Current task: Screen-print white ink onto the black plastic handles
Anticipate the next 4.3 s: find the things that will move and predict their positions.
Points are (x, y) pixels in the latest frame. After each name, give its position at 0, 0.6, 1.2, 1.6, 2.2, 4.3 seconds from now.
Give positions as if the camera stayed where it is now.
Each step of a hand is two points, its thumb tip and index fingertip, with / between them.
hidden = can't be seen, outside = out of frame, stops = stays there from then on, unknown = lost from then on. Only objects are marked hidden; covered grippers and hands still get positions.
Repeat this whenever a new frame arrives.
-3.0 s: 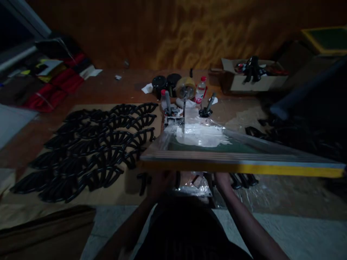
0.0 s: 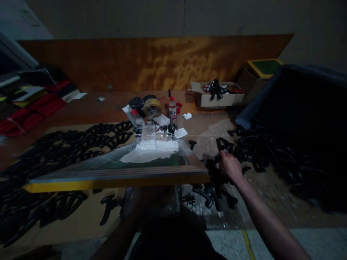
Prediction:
aluminium screen-printing frame with green mesh: (141, 163) (140, 157) (158, 182) (159, 181) (156, 184) (153, 185)
small ink-covered squeegee: (148, 137) (148, 137) (149, 159) (145, 193) (143, 166) (146, 153)
roll of yellowish packing tape: (152, 108) (152, 108) (158, 105) (159, 105) (155, 103) (151, 103)
left hand: (162, 179)/(161, 180) (87, 153)/(108, 151) (132, 192)/(134, 182) (133, 192)/(136, 183) (128, 193)/(132, 182) (115, 185)/(126, 180)
right hand: (221, 161)/(218, 157) (160, 186)/(154, 181) (158, 160)/(157, 152) (159, 190)/(156, 192) (151, 170)/(146, 159) unknown

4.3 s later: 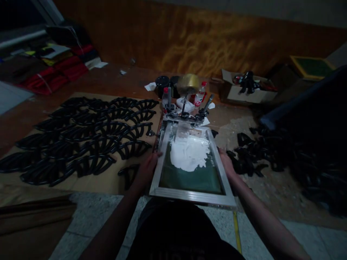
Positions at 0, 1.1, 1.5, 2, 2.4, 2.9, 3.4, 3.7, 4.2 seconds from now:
aluminium screen-printing frame with green mesh: (191, 160) (186, 161) (197, 152) (199, 130) (199, 130) (199, 130) (189, 161) stops
small ink-covered squeegee: (183, 131) (182, 159) (188, 118) (188, 118) (188, 118) (188, 118) (188, 118) (181, 141) (180, 159)
black plastic handle: hidden hidden hidden (171, 165) (112, 181) (114, 179) (117, 176) stops
black plastic handle: hidden hidden hidden hidden (207, 163) (181, 160) hidden hidden hidden
left hand: (155, 155)/(161, 152) (163, 162)/(161, 156) (151, 138)/(162, 139) (173, 165)/(176, 169) (121, 189)/(122, 177) (137, 139)/(142, 142) (160, 159)/(161, 155) (163, 164)/(161, 157) (163, 164)/(162, 158)

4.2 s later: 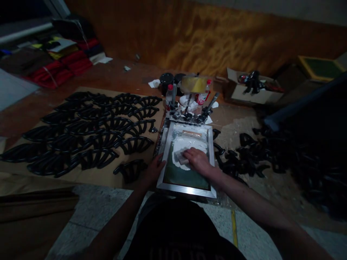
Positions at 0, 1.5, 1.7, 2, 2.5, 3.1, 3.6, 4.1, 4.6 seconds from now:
aluminium screen-printing frame with green mesh: (188, 157) (203, 127) (203, 127) (203, 127) (191, 158) (188, 157) (188, 158) (200, 154) (207, 127)
small ink-covered squeegee: (183, 156) (191, 112) (191, 112) (191, 112) (191, 112) (185, 163) (185, 165) (192, 125) (192, 125)
black plastic handle: hidden (217, 147) (215, 146) (184, 156) hidden hidden hidden hidden (178, 155)
right hand: (190, 162)/(186, 160) (219, 158)/(217, 151) (218, 157)/(216, 147) (189, 155)/(192, 154) (217, 139)/(218, 137) (191, 164)/(187, 165) (188, 167)/(182, 162) (220, 126)/(218, 126) (186, 157)/(186, 154)

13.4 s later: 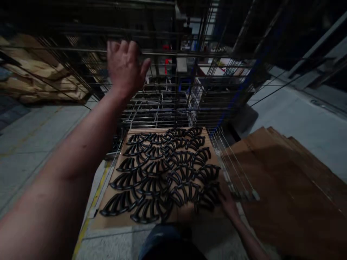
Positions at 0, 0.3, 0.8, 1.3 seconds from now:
hinged wire drying-rack shelf: (175, 83) (181, 151) (178, 166) (176, 165)
left hand: (153, 60)/(134, 55) (150, 165)/(143, 167) (159, 213)/(156, 214) (160, 212)/(158, 215)
right hand: (217, 193)/(216, 195) (207, 218)/(207, 219) (177, 216)/(176, 213) (190, 216)/(189, 212)

